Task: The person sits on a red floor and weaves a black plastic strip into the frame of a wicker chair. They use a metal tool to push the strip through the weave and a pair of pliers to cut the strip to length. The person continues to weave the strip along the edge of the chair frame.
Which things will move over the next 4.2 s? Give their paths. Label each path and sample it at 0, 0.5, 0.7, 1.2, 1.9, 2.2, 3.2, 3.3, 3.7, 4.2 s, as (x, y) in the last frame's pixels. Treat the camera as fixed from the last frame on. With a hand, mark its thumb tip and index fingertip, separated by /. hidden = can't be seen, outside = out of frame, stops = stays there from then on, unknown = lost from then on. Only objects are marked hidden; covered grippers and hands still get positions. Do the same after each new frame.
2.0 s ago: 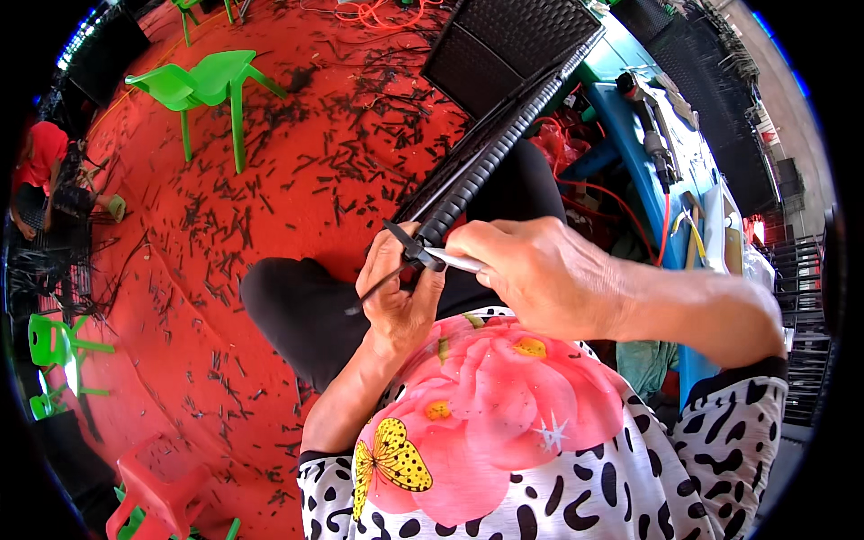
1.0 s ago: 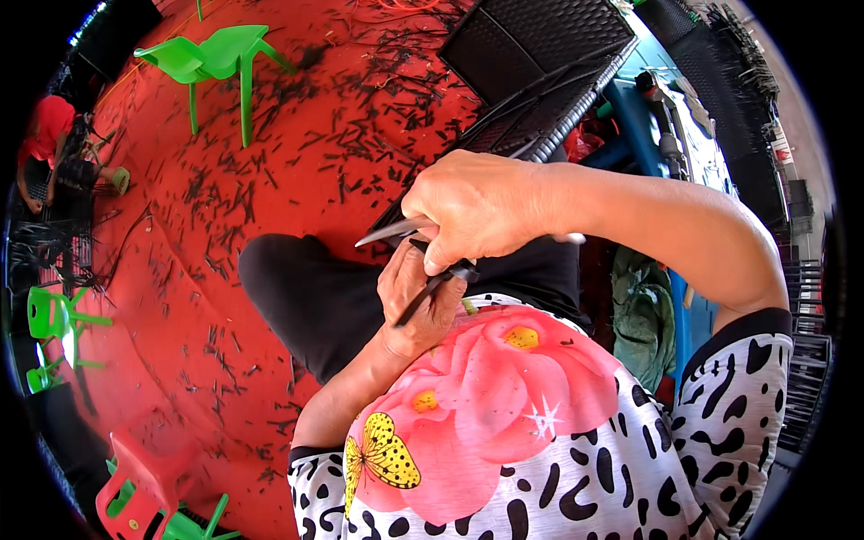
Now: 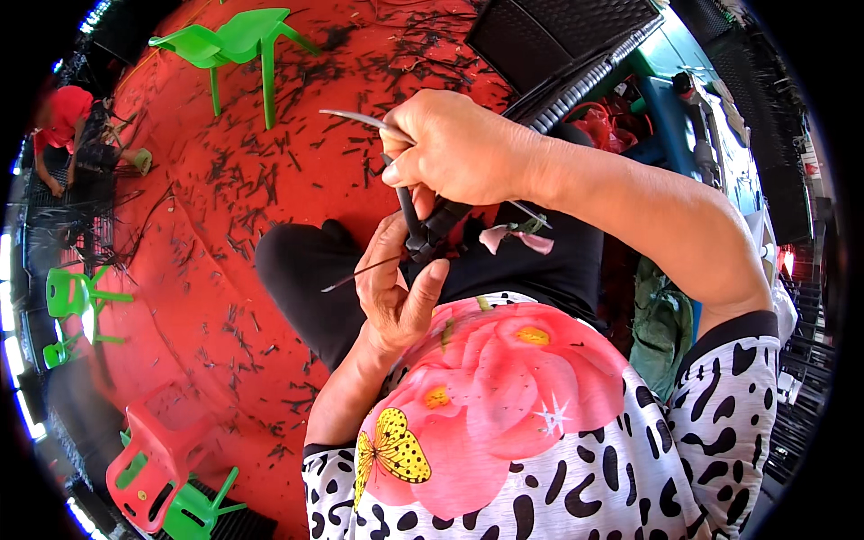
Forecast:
black wicker chair frame: (560, 84) (558, 77) (558, 72) (549, 72) (535, 57) (538, 55) (541, 59) (542, 57) (533, 51) (533, 66)
curved metal weaving tool: (398, 132) (392, 132) (351, 152) (352, 167) (338, 136) (338, 96) (421, 100) (423, 100) (478, 64) (454, 205)
black plastic strip: (367, 270) (356, 267) (346, 263) (362, 280) (332, 244) (319, 209) (328, 180) (326, 187) (318, 184) (328, 212)
left hand: (446, 258)/(419, 207) (424, 236)/(402, 194) (417, 236)/(395, 199) (424, 244)/(416, 209) (398, 231)/(381, 208) (369, 207)/(364, 212) (341, 214)/(357, 207) (348, 221)/(362, 210) (368, 216)/(360, 210) (385, 237)/(369, 213)
right hand: (392, 175)/(425, 166) (376, 182)/(412, 173) (358, 201)/(378, 187) (362, 201)/(372, 186) (344, 162)/(370, 145) (349, 124)/(382, 112) (419, 119)/(442, 118) (419, 118)/(445, 117) (445, 111)/(443, 125) (456, 221)/(469, 211)

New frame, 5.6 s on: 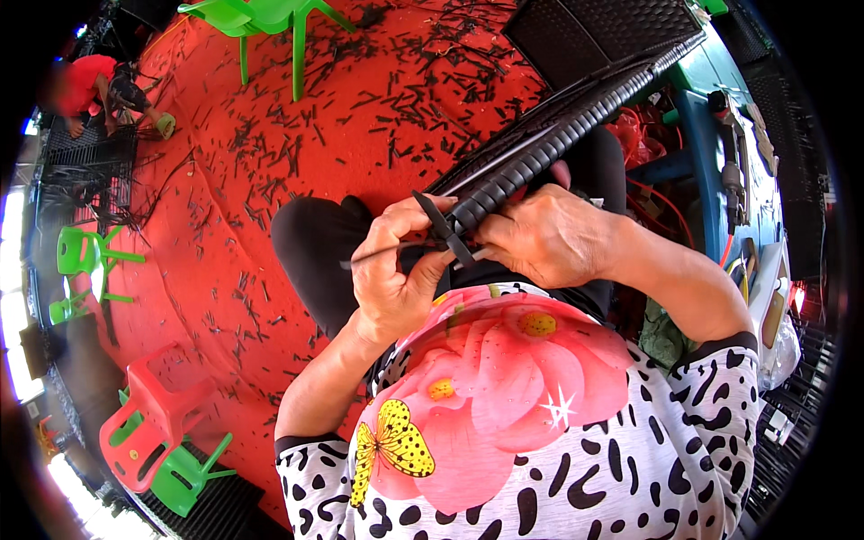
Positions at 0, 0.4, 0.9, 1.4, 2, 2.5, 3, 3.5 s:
black wicker chair frame: (587, 97) (588, 87) (579, 76) (588, 84) (582, 57) stops
curved metal weaving tool: (483, 252) (461, 232) (491, 235) (516, 188) (402, 98) (424, 102) (407, 92) (400, 94)
black plastic strip: (389, 250) (377, 234) (372, 204) (395, 219) (353, 180) (362, 183) (407, 142) (345, 131)
left hand: (456, 246)/(430, 215) (442, 239)/(423, 212) (437, 225)/(409, 201) (452, 238)/(436, 208) (430, 195)/(396, 173) (410, 200)/(405, 178) (402, 164)/(394, 165) (379, 157)/(381, 171)
right hand: (493, 253)/(493, 237) (453, 249)/(478, 238) (463, 261)/(474, 248) (462, 208)/(466, 193) (394, 149)/(425, 136) (417, 159)/(451, 136) (407, 151)/(426, 135) (401, 151)/(423, 132)

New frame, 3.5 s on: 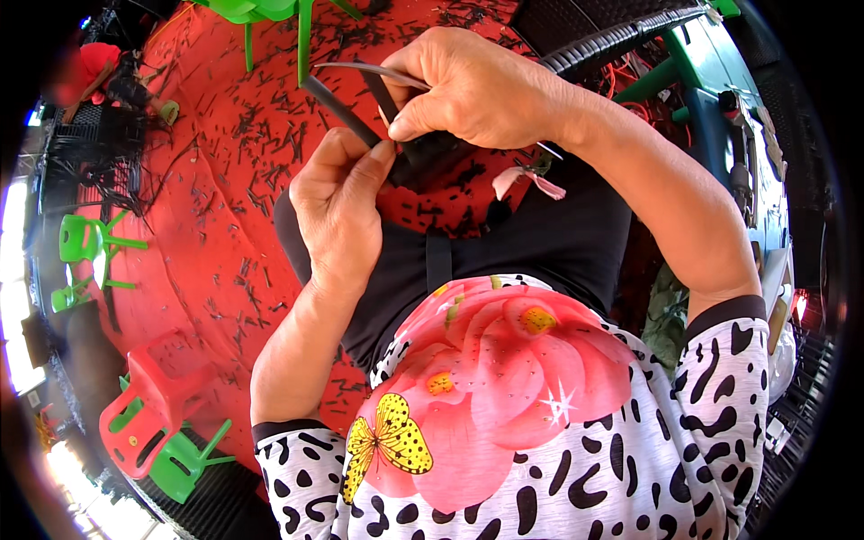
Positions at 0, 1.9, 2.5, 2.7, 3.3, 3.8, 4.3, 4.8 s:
black wicker chair frame: (587, 43) outside outside outside (568, 0) (602, 12) (605, 20) (603, 21)
curved metal weaving tool: (402, 78) (377, 69) (378, 74) (378, 76) (411, 76) (448, 96) (470, 117) (492, 133)
black plastic strip: (346, 116) (356, 98) (363, 107) (354, 105) (342, 97) (316, 107) (331, 120) (350, 133)
left hand: (379, 143)/(381, 157) (427, 162)/(402, 140) (441, 185)/(404, 144) (436, 175)/(402, 142) (394, 168)/(378, 119) (358, 131)/(377, 118) (366, 143)/(382, 135) (377, 173)/(390, 145)
right hand: (403, 137)/(425, 118) (381, 128)/(420, 103) unknown

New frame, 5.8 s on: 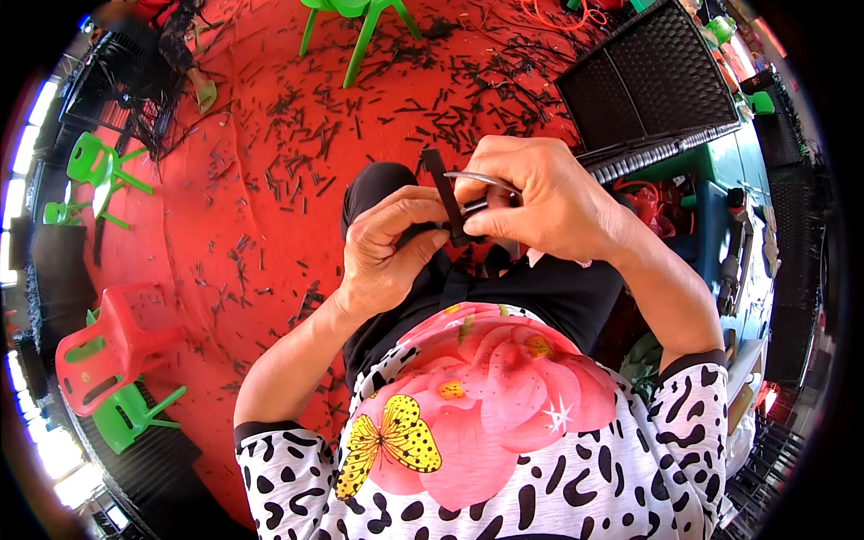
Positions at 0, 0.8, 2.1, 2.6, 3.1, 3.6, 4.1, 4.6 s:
black wicker chair frame: (635, 128) (642, 164) (636, 110) (607, 75) (608, 79) (615, 92) (613, 99) (618, 100)
curved metal weaving tool: (491, 181) (559, 243) (527, 105) (469, 35) (468, 41) (482, 60) (490, 69) (497, 76)
black plastic strip: (444, 189) (469, 241) (418, 127) (382, 68) (377, 72) (403, 82) (407, 91) (411, 94)
left hand: (443, 238)/(453, 219) (481, 281)/(479, 249) (431, 210)/(442, 163) (398, 146)/(400, 109) (384, 132)/(391, 117) (393, 143)/(407, 106) (396, 154)/(400, 111) (401, 164)/(412, 143)
right hand: (478, 229)/(477, 204) (531, 256)/(524, 242) (490, 128)/(495, 139) (443, 66)/(445, 72) (440, 73)/(442, 80) (449, 95)/(452, 98) (450, 104)/(454, 109) (462, 115)/(467, 116)

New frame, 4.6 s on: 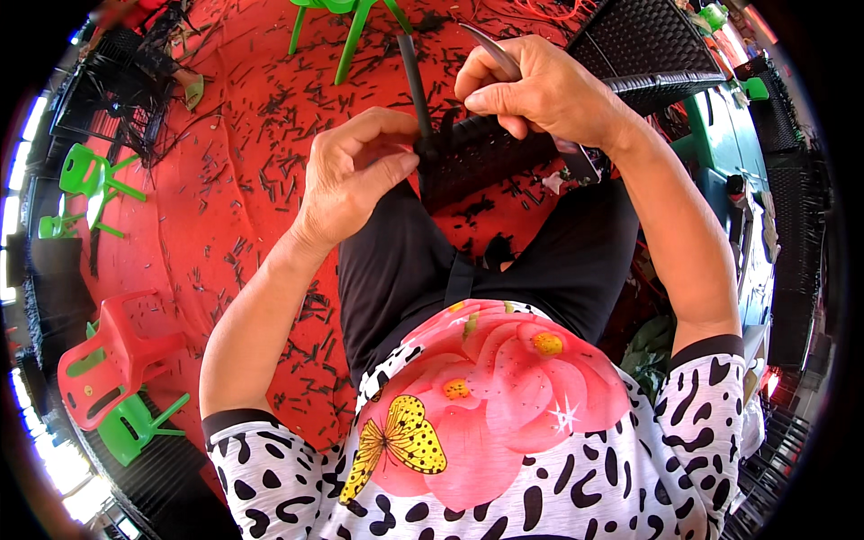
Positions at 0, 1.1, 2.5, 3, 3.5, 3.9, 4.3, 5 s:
black wicker chair frame: (628, 88) (619, 81) (608, 83) (597, 81) (587, 69) (581, 55) (572, 52) (549, 38)
curved metal weaving tool: (506, 63) (521, 98) (460, 100) (478, 107) (439, 88) (434, 78) (422, 72) (418, 85)
black plastic strip: (416, 84) (422, 109) (396, 114) (412, 111) (404, 75) (400, 83) (382, 91) (391, 102)
left hand: (407, 156)/(417, 134) (439, 187)/(440, 143) (420, 144)/(423, 153) (432, 164)/(434, 142) (436, 160)/(423, 129) (416, 126)/(418, 114) (411, 124)/(408, 124) (411, 109)/(411, 126)
right hand: (471, 104)/(476, 106) (484, 145)/(482, 123) (451, 143)/(477, 136) (450, 144)/(466, 136) (427, 112)/(450, 103) (431, 111)/(454, 107) (427, 113)/(453, 104) (426, 125)/(445, 111)

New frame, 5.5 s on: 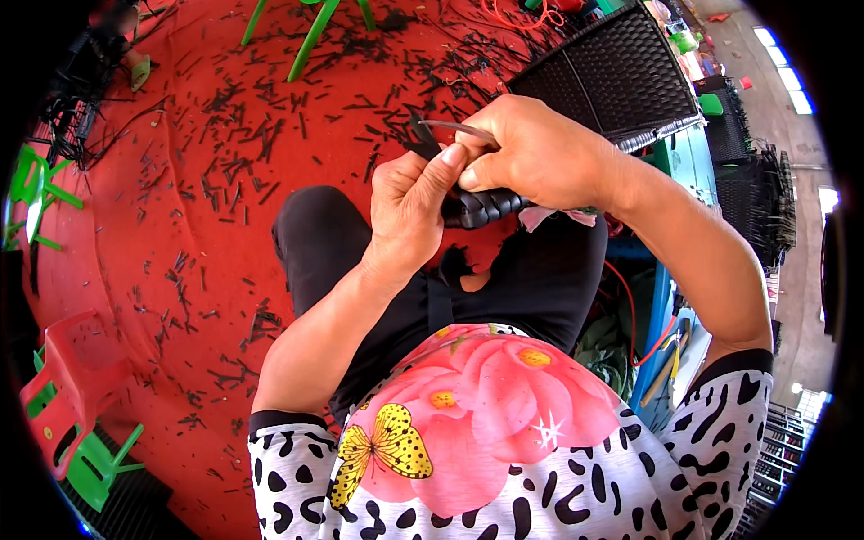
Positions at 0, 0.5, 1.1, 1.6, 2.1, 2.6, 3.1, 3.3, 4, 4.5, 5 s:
black wicker chair frame: (601, 108) (607, 113) (605, 134) (622, 137) (622, 124) (626, 134) (655, 158) (647, 173) (654, 196) (655, 199) (657, 187)
curved metal weaving tool: (473, 132) (516, 179) (519, 247) (499, 245) (520, 282) (490, 293) (523, 283) (571, 262) (575, 345) (636, 281) (677, 333)
black plastic strip: (424, 139) (428, 147) (453, 166) (438, 162) (406, 128) (408, 128) (461, 184) (459, 197) (476, 236) (459, 240) (448, 205)
left hand: (442, 153)/(466, 168) (454, 159)/(468, 183) (481, 176)/(475, 211) (459, 167)/(465, 198) (426, 131)/(431, 173) (427, 130)/(433, 176) (483, 253)/(484, 229) (496, 291)/(486, 241) (502, 274)/(506, 266) (490, 277)/(494, 269) (467, 240)/(476, 237)
right hand: (475, 177)/(485, 175) (494, 220)/(493, 175) (511, 272)/(515, 210) (490, 249)/(512, 203) (503, 298)/(504, 303) (493, 307)/(491, 317) (521, 294)/(513, 303) (549, 275)/(544, 259) (535, 308)/(537, 310) (618, 270)/(607, 264) (685, 326)/(688, 324)

